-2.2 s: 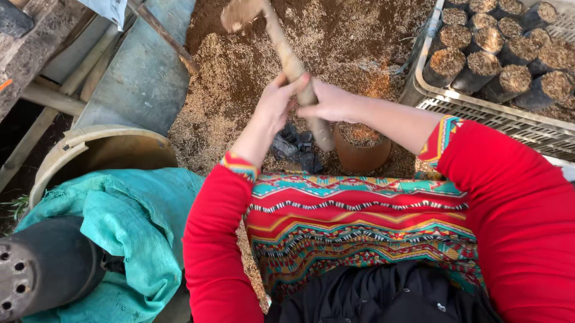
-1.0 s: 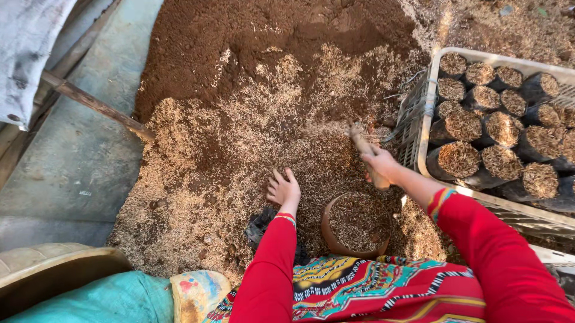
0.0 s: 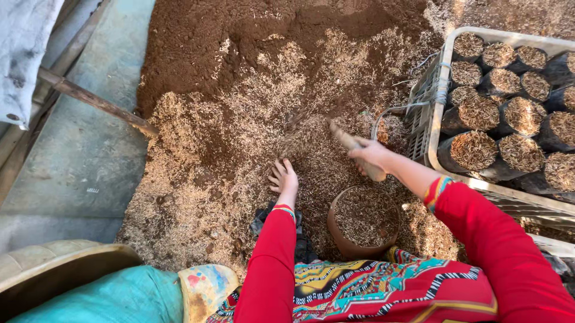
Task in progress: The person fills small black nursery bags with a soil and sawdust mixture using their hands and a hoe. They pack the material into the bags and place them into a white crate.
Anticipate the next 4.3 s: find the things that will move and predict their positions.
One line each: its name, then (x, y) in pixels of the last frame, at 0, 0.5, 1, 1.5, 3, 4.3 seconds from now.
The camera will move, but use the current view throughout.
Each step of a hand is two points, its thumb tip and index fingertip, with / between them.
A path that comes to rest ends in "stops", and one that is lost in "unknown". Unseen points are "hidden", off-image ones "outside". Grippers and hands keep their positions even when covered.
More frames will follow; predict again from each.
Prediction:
small hoe with wooden handle: (347, 142) (386, 174) (381, 152) (380, 142) (364, 88) (365, 141)
left hand: (286, 158)/(274, 160) (328, 162)/(333, 156) (309, 182)/(298, 175) (316, 178)/(312, 155) (303, 165)/(288, 162) (308, 178)/(298, 173)
right hand: (351, 154)/(351, 138) (397, 206)/(399, 170) (379, 173)/(389, 146) (407, 182)/(407, 166) (364, 130)/(374, 119) (383, 179)/(394, 167)

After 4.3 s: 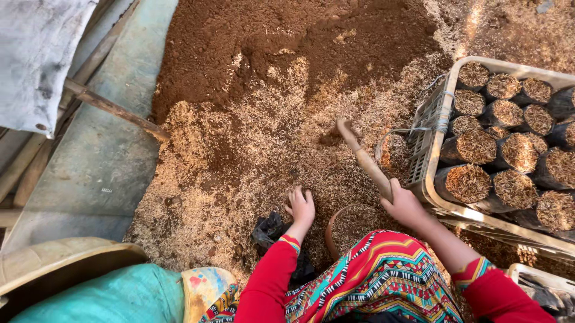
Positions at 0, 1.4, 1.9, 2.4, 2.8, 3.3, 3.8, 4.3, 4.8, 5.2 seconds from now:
small hoe with wooden handle: (363, 158) (352, 152) (355, 151) (351, 156) (367, 125) (375, 189) (381, 156) (374, 138) (368, 31) (343, 95)
left hand: (309, 190)/(300, 185) (314, 206)/(306, 196) (314, 205)/(306, 196) (313, 203)/(306, 196) (311, 200)/(302, 196) (305, 191)/(293, 187) (329, 194)/(318, 183) (311, 188)/(300, 183) (309, 193)/(293, 187) (307, 190)/(293, 184)
right hand: (380, 196)/(391, 184) (373, 187)/(384, 178) (377, 191)/(386, 182) (371, 191)/(380, 182) (368, 168)/(378, 166) (393, 220)/(394, 217) (376, 181)/(379, 182) (384, 186)/(393, 176) (348, 57)/(359, 54) (342, 130)/(352, 123)

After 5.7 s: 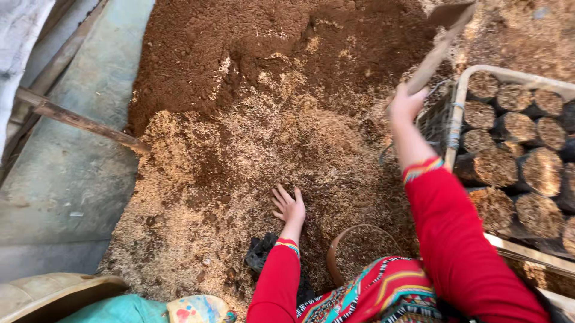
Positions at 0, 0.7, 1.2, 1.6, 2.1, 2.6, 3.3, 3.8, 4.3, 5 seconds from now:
small hoe with wooden handle: (433, 58) (393, 97) (374, 163) (394, 110) (398, 96) (368, 174) (359, 114) (376, 194) (407, 90) (368, 189)
left hand: (298, 187)/(278, 183) (300, 185)/(281, 180) (297, 180)/(280, 176) (295, 182)/(279, 177) (295, 186)/(279, 180) (290, 182)/(280, 180) (280, 176)/(268, 178) (303, 172)/(299, 183) (309, 188)/(296, 180) (292, 183)/(282, 179)
right hand: (401, 85)/(413, 86) (377, 103)/(377, 109) (367, 185)/(370, 187) (380, 141)/(379, 143) (381, 100)/(379, 107) (366, 195)/(368, 196) (352, 140)/(364, 123) (394, 232)/(395, 198) (390, 109)/(408, 101) (381, 228)/(389, 197)

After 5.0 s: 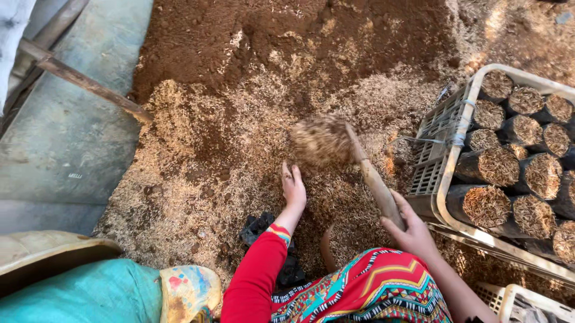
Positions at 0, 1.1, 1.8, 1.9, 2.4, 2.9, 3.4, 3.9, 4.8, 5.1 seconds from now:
small hoe with wooden handle: (372, 178) (327, 137) (358, 145) (320, 142) (248, 195) (243, 188) (233, 185) (233, 159) (274, 108) (233, 58)
bunch of empty black nursery bags: (259, 233) (259, 233) (259, 233) (259, 233) (259, 233) (259, 233) (257, 256) (283, 249) (281, 265) (281, 273)
left hand: (294, 166)/(284, 161) (276, 141)/(261, 153) (336, 194)/(321, 170) (346, 199)/(331, 172) (290, 207)/(287, 200) (289, 212)/(288, 202) (274, 219)/(275, 208) (235, 208)/(221, 211) (290, 231)/(271, 205) (277, 249)/(271, 236)
right hand: (380, 217)/(392, 187) (334, 162)/(335, 142) (379, 207)/(387, 167) (353, 196)/(354, 159) (282, 210)/(264, 186) (278, 205)/(262, 182) (271, 202)/(254, 178) (259, 170)/(253, 157) (323, 138)/(314, 101) (262, 99)/(267, 66)

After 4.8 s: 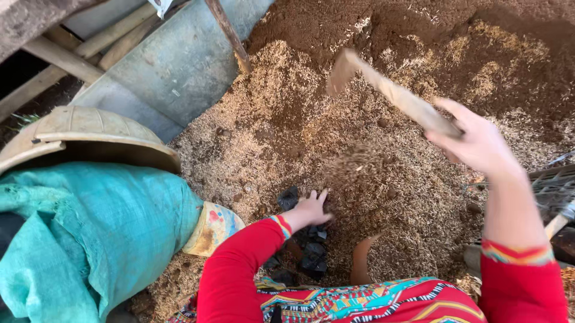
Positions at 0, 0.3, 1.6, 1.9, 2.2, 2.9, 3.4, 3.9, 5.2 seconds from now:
small hoe with wooden handle: (395, 94) (370, 43) (343, 94) (387, 134) (400, 126) (359, 133) (393, 92) (385, 110) (388, 142)
bunch of empty black nursery bags: (310, 242) (304, 249) (314, 258) stops
left hand: (333, 216)/(326, 187) (311, 227)/(310, 215) (331, 170)/(328, 166) (319, 177)/(313, 170) (305, 165)/(290, 161) (301, 157)/(291, 156) (344, 163)/(334, 152) (318, 166)/(305, 162) (329, 131)/(316, 134)
right hand: (428, 138)/(435, 103) (375, 89)/(394, 62) (358, 120)/(361, 95) (410, 161)/(408, 134) (428, 150)/(425, 120) (371, 145)/(371, 129) (431, 122)/(434, 91) (400, 136)/(403, 115) (384, 163)/(389, 161)

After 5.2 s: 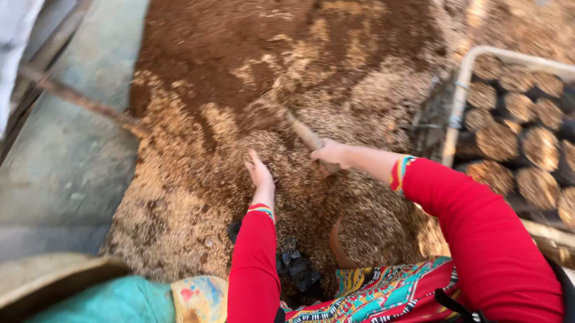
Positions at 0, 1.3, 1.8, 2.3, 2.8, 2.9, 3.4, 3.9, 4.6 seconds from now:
small hoe with wooden handle: (305, 135) (430, 94) (375, 147) (399, 158) (380, 98) (358, 109) (363, 162) (378, 91) (330, 137)
left hand: (252, 151)/(243, 158) (262, 174)/(248, 181) (281, 160)/(274, 164) (313, 158)/(313, 159) (260, 161)/(245, 168) (262, 155)/(246, 164) (288, 148)/(277, 151) (254, 152)/(256, 150) (258, 140)/(241, 153)
right hand: (312, 155)/(316, 150) (404, 113)/(438, 100) (371, 167)/(373, 146) (416, 214)/(428, 173) (370, 111)/(380, 104) (356, 125)/(360, 115) (383, 191)/(377, 161) (377, 113)/(380, 99) (338, 150)/(333, 134)

